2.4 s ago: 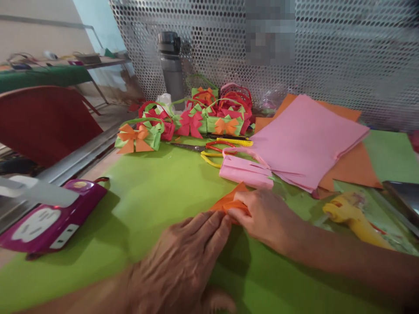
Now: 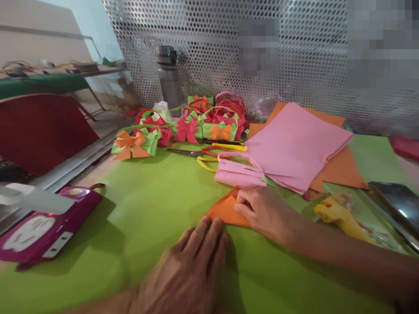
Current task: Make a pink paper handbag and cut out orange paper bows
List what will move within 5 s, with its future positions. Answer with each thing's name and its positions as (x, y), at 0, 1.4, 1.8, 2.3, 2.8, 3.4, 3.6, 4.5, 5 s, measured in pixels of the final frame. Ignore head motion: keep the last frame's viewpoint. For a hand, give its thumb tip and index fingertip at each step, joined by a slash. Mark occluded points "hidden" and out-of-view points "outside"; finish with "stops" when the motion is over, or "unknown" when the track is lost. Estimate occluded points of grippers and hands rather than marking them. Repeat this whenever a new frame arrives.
folded orange paper: (227, 209) (226, 211) (226, 210) (225, 207) (230, 207) (235, 209) (230, 207) (237, 208) (239, 208)
left hand: outside/(227, 241) (228, 293)/(231, 250) (233, 298)/(232, 239) outside/(234, 229) (246, 309)/(232, 225) outside/(239, 228) (256, 312)/(235, 229) (241, 307)/(242, 223) (239, 313)/(242, 223)
right hand: (239, 203)/(247, 215) (237, 205)/(244, 214) (237, 203)/(243, 213) (236, 203)/(241, 212) (240, 204)/(248, 211) (262, 218)/(245, 218) (258, 238)/(240, 220) (271, 242)/(242, 222) (270, 248)/(243, 227)

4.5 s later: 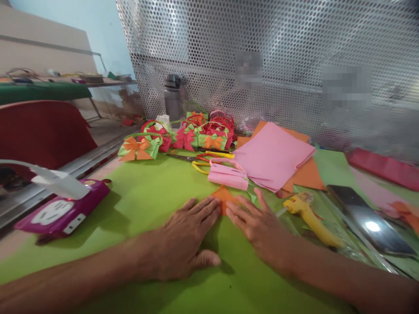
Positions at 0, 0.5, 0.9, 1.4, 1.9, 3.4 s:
folded orange paper: (223, 199) (224, 199) (227, 203) (209, 203) (200, 203) (208, 211)
left hand: (222, 267)/(226, 210) (220, 270)/(226, 209) (217, 272)/(222, 210) (223, 291)/(208, 230) (198, 288)/(200, 225) (201, 227)/(196, 228)
right hand: (249, 225)/(227, 212) (248, 231)/(228, 216) (271, 220)/(249, 214) (225, 210)/(226, 216) (204, 221)/(217, 219) (220, 230)/(218, 237)

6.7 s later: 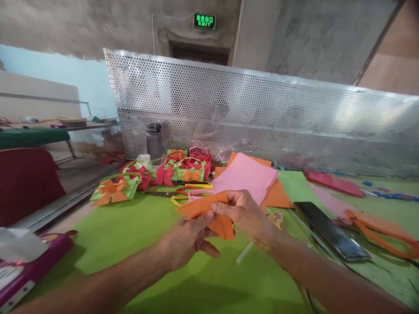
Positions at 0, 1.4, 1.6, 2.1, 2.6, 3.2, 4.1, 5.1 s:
folded orange paper: (211, 212) (202, 206) (211, 217) (230, 232) (224, 224) (190, 180) (172, 163) (180, 167)
scissors with yellow and red handles: (173, 194) (173, 194) (173, 194) (173, 194) (169, 198) (230, 136) (228, 198) (224, 212)
left hand: (216, 212)/(223, 209) (208, 214)/(209, 223) (213, 220)/(214, 234) (219, 232)/(226, 250) (216, 225)/(222, 242) (197, 190)/(200, 201) (182, 171)/(181, 168) (190, 176)/(191, 177)
right hand: (209, 203)/(209, 207) (206, 211)/(212, 218) (223, 187)/(223, 202) (178, 190)/(180, 187) (172, 198)/(171, 191) (220, 131)/(224, 131) (221, 206)/(218, 197) (216, 224)/(217, 220)

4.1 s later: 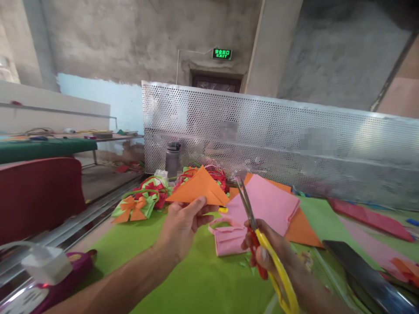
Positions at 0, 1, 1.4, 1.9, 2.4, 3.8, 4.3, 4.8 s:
folded orange paper: (200, 189) (208, 195) (209, 196) (209, 197) (210, 198) (209, 198) (209, 199) (214, 204)
scissors with yellow and red handles: (257, 234) (256, 253) (254, 252) (253, 252) (251, 251) (251, 253) stops
left hand: (209, 198)/(207, 195) (219, 206)/(219, 206) (220, 207)/(219, 203) (218, 208)/(219, 207) (218, 209)/(218, 209) (215, 208)/(219, 206) (215, 210)/(216, 210) (220, 216)/(221, 216)
right hand: (252, 245)/(244, 230) (250, 270)/(247, 260) (251, 266)/(248, 264) (247, 263)/(247, 263) (245, 260)/(245, 262) (245, 260)/(252, 269) (244, 258)/(252, 271) (253, 262)/(249, 267)

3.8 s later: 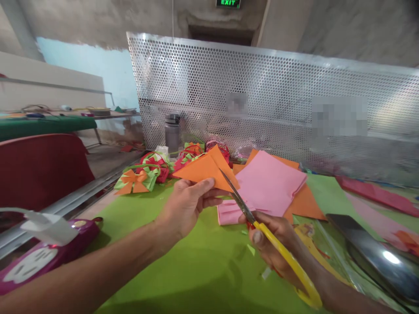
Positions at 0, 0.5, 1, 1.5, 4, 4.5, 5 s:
folded orange paper: (209, 170) (209, 171) (215, 176) (217, 179) (219, 186) (220, 186) (222, 191)
left hand: (216, 180)/(221, 178) (216, 182)/(217, 182) (222, 188)/(222, 188) (224, 191)/(225, 190) (226, 196)/(227, 194) (228, 197)/(228, 195) (229, 203)/(230, 200)
right hand: (247, 231)/(254, 239) (247, 229)/(254, 240) (257, 234)/(251, 237) (254, 229)/(251, 249) (251, 236)/(246, 242) (251, 235)/(238, 228) (249, 238)/(238, 229)

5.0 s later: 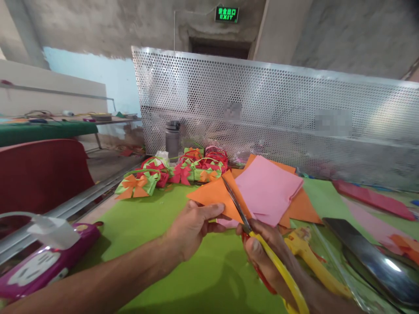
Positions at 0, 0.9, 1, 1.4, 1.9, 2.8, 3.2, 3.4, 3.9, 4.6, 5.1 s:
folded orange paper: (220, 195) (222, 199) (222, 199) (222, 199) (222, 200) (226, 208) (229, 202) (211, 183) (212, 185) (214, 188) (213, 190)
scissors with yellow and red handles: (251, 234) (251, 234) (251, 234) (252, 235) (251, 232) (262, 221) (254, 225) (253, 220) (253, 223) (255, 228) (254, 228)
left hand: (227, 206)/(228, 204) (230, 210)/(232, 208) (231, 210)/(231, 209) (229, 211)/(230, 209) (230, 212)/(229, 207) (237, 217)/(232, 216) (231, 200)/(232, 202) (211, 181)/(214, 183) (209, 181)/(216, 181) (213, 184)/(219, 185) (214, 185)/(219, 186)
right hand: (245, 239)/(235, 232) (246, 239)/(238, 239) (247, 238)/(241, 242) (248, 237)/(238, 238) (246, 241)/(241, 244) (240, 234)/(245, 216) (232, 238)/(236, 228) (243, 237)/(238, 215) unknown

